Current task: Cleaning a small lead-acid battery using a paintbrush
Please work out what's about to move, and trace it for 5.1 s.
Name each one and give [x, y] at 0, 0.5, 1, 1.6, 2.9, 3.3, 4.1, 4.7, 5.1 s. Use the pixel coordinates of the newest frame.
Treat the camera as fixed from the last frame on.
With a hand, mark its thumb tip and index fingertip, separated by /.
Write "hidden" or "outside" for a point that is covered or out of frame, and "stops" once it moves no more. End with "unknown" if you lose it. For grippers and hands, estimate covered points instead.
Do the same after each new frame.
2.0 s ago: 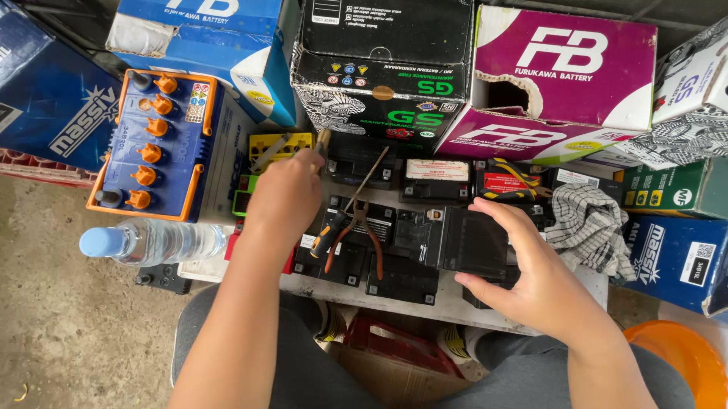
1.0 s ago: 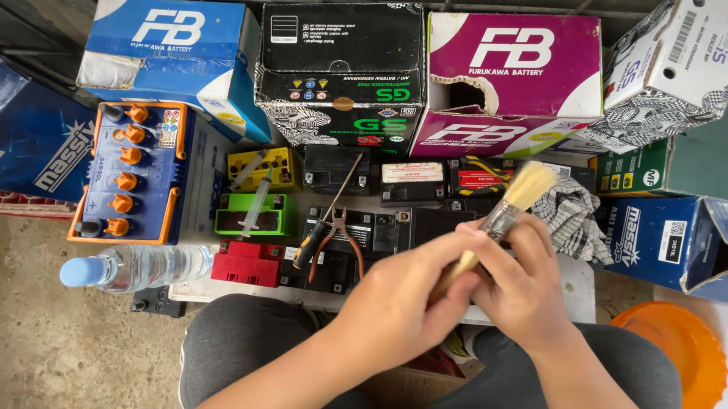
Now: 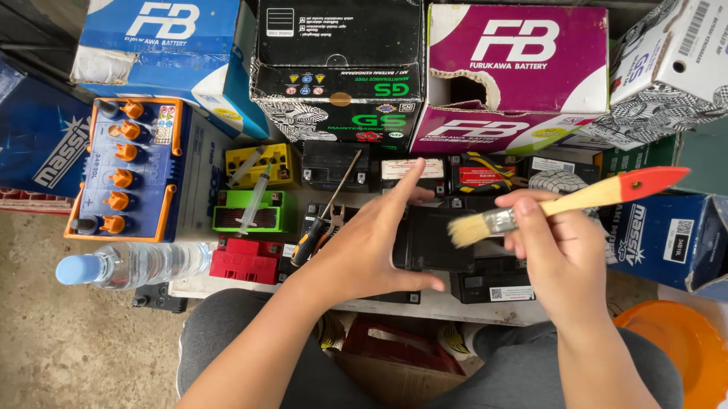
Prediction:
wooden paintbrush with red tip: [563, 204] [556, 202] [546, 204] [547, 207] [601, 192] [560, 205] [595, 213] [574, 234] [519, 253]
left hand: [440, 294]/[419, 162] [434, 284]/[437, 186] [433, 283]/[432, 199] [434, 282]/[434, 206] stops
right hand: [524, 201]/[499, 210] [514, 206]/[490, 208] [511, 201]/[491, 203] [501, 209]/[493, 204] [559, 187]/[551, 182] [514, 209]/[508, 208] [549, 203]/[545, 205] [523, 236]/[524, 240] [474, 253]/[476, 246]

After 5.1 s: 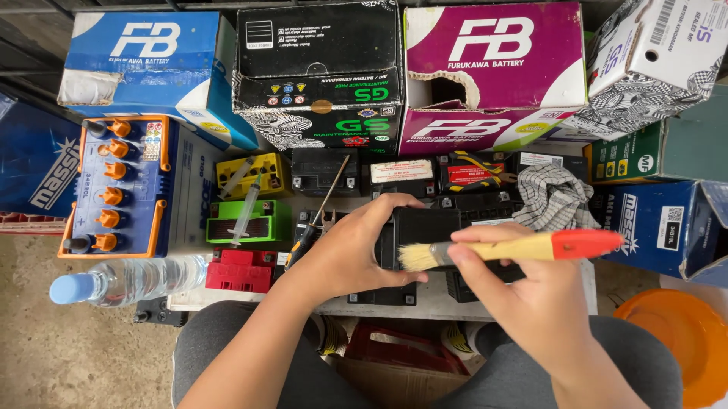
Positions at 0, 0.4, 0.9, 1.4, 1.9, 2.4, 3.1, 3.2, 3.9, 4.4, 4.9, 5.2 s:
wooden paintbrush with red tip: [503, 250] [585, 225] [562, 224] [546, 235] [501, 256] [495, 254] [502, 231] [515, 228] [519, 226] [565, 202] [536, 200] [566, 191]
left hand: [422, 283]/[418, 207] [422, 282]/[417, 206] [422, 282]/[418, 206] [422, 283]/[420, 208] [424, 282]/[420, 207] [424, 285]/[420, 193] [424, 284]/[417, 181] stops
right hand: [459, 252]/[461, 245] [531, 224]/[531, 223] [523, 219]/[521, 223] [500, 231]/[499, 230] [455, 246]/[454, 234] [448, 255]/[447, 236] [461, 219]/[471, 204] [471, 220]/[477, 203] [477, 224]/[475, 215] [521, 203]/[517, 198] [523, 196]/[493, 189] [535, 194]/[526, 184]

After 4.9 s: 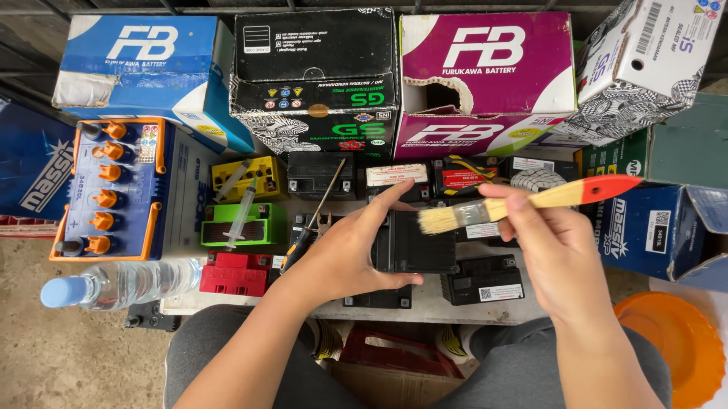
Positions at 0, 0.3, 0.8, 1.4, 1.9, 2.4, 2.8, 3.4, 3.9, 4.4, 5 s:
wooden paintbrush with red tip: [528, 202] [556, 194] [528, 206] [534, 212] [498, 235] [532, 224] [555, 220] [566, 199] [496, 207] [523, 191] [486, 200]
left hand: [419, 285]/[411, 180] [418, 285]/[411, 178] [418, 286]/[412, 180] [424, 287]/[416, 177] [424, 288]/[415, 179] [426, 286]/[419, 181] [425, 283]/[428, 202] [430, 293]/[432, 204] [446, 283]/[443, 197] [444, 292]/[432, 207] [430, 275]/[415, 196]
right hand: [515, 198]/[486, 192] [526, 196]/[518, 187] [504, 207]/[498, 205] [509, 211]/[506, 211] [477, 241]/[471, 234] [513, 227]/[502, 222] [526, 221]/[527, 224] [542, 201]/[544, 204] [471, 219]/[466, 215] [504, 191]/[500, 188] [472, 201]/[462, 186]

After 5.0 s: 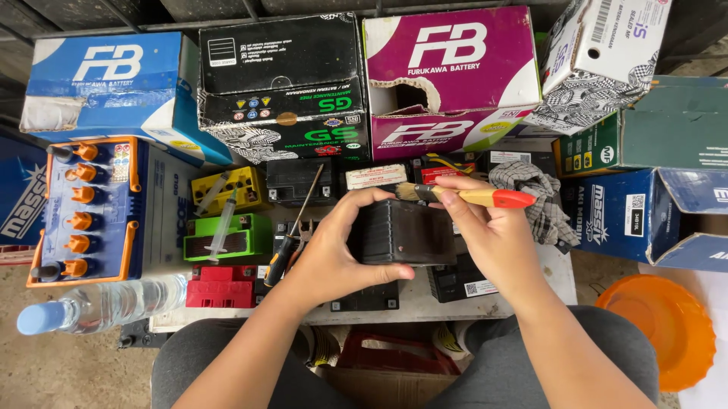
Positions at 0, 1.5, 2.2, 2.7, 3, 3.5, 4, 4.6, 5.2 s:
wooden paintbrush with red tip: [461, 195] [480, 219] [431, 255] [481, 227] [436, 225] [452, 216] [500, 196] [526, 187] [527, 183]
left hand: [408, 274]/[388, 197] [382, 280]/[367, 211] [382, 282]/[378, 202] [381, 283]/[373, 192] [382, 285]/[370, 180] [382, 282]/[364, 177] [382, 280]/[380, 211] stops
right hand: [446, 198]/[437, 183] [464, 226]/[451, 226] [410, 262]/[404, 254] [459, 234]/[449, 223] [418, 226]/[417, 210] [432, 211]/[430, 203] [477, 196]/[474, 192] [507, 188]/[502, 186] [506, 186]/[501, 187]

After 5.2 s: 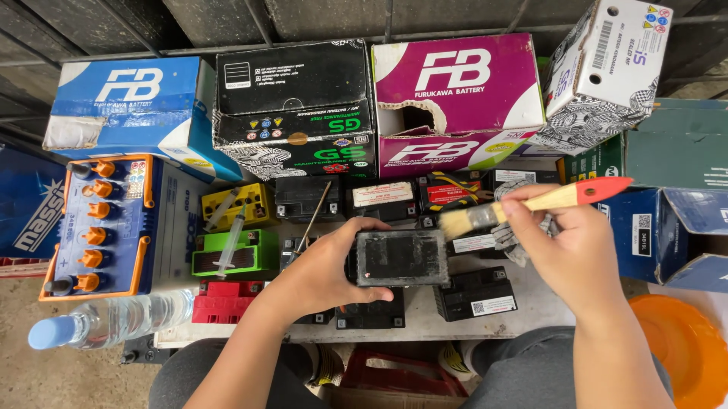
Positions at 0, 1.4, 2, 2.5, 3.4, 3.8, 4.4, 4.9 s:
wooden paintbrush with red tip: [532, 204] [530, 208] [513, 207] [537, 197] [497, 267] [491, 246] [459, 274] [446, 282]
small black lead-acid battery: [399, 257] [400, 259] [411, 257] [423, 254] [393, 257] stops
left hand: [389, 299]/[386, 232] [393, 307]/[381, 210] [425, 297]/[423, 221] [430, 297]/[405, 219] [400, 300]/[377, 227] [401, 299]/[389, 224] stops
right hand: [512, 207]/[507, 208] [521, 206]/[510, 203] [499, 208]/[492, 207] [535, 188]/[526, 191] [474, 274]/[464, 268] [469, 250]/[463, 240] [434, 280]/[426, 274] [424, 286]/[416, 279]

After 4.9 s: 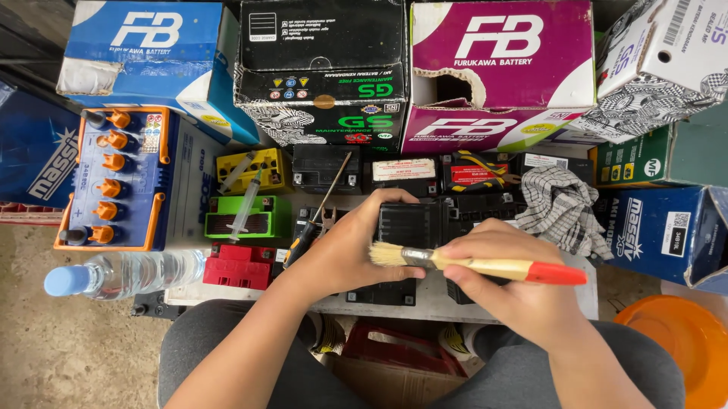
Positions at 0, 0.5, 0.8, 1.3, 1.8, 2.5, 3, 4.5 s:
wooden paintbrush with red tip: [473, 265] [473, 266] [541, 225] [538, 229] [553, 221] [515, 217] [510, 229] [517, 223]
right hand: [449, 267]/[441, 259] [448, 266]/[442, 263] [515, 219]/[513, 217] [514, 215]/[511, 219] [531, 209]/[527, 207] [501, 211]/[497, 205] [487, 219]/[487, 219] [495, 213]/[492, 213]

